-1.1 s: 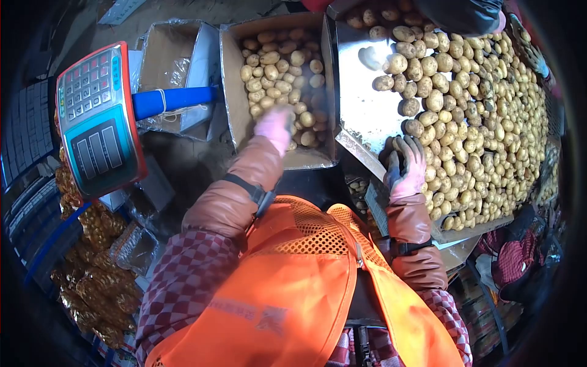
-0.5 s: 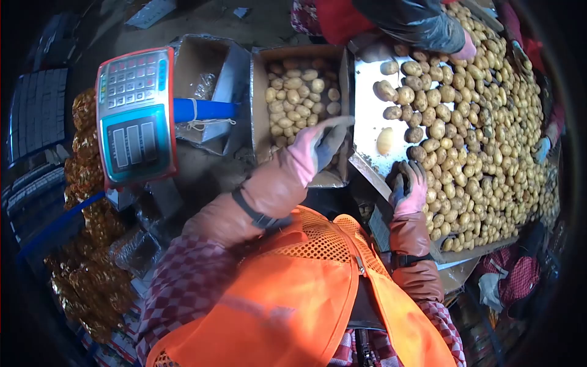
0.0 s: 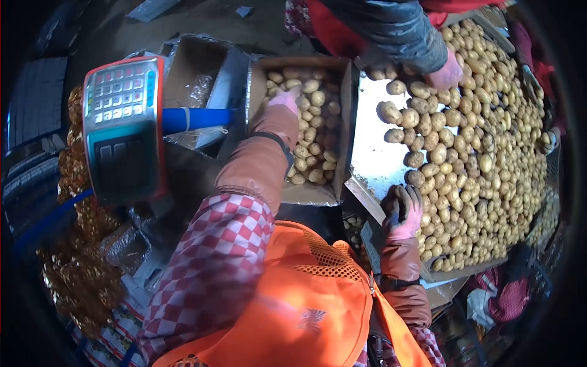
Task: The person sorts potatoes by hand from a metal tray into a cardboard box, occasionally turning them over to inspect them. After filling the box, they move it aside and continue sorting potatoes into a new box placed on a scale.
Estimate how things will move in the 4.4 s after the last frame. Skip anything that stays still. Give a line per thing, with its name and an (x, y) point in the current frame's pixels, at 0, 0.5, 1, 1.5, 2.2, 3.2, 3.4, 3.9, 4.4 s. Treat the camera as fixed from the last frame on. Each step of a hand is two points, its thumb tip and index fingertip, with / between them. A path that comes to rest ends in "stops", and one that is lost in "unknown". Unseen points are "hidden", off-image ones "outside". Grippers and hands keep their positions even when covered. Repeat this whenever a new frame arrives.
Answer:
clear plastic liner bag: (301, 133) (301, 133) (301, 133) (301, 133) (301, 133) (297, 131) (291, 142) stops
yellow potato: (293, 85) (386, 137) hidden hidden hidden hidden hidden hidden hidden
left hand: (296, 99)/(297, 86) (343, 132)/(350, 118) (262, 145)/(262, 135) (270, 155)/(269, 148) (312, 143)/(302, 142) (324, 187)/(324, 178) (307, 199)/(310, 190) (238, 155)/(224, 143) (263, 183)/(259, 179)

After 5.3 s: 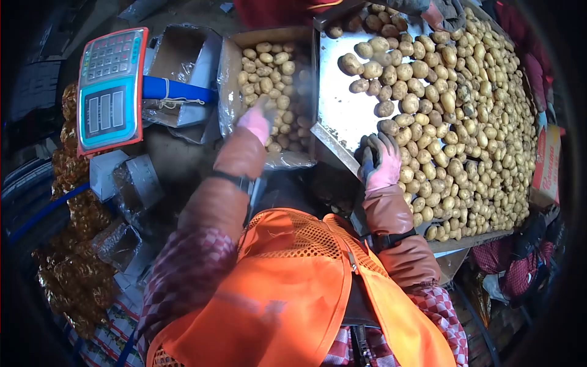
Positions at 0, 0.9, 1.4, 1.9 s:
clear plastic liner bag: (268, 103) (266, 112) (264, 104) (263, 115)
left hand: (279, 115)/(272, 101) (210, 131)/(206, 125) (307, 160)/(311, 155) (203, 106)/(210, 107)

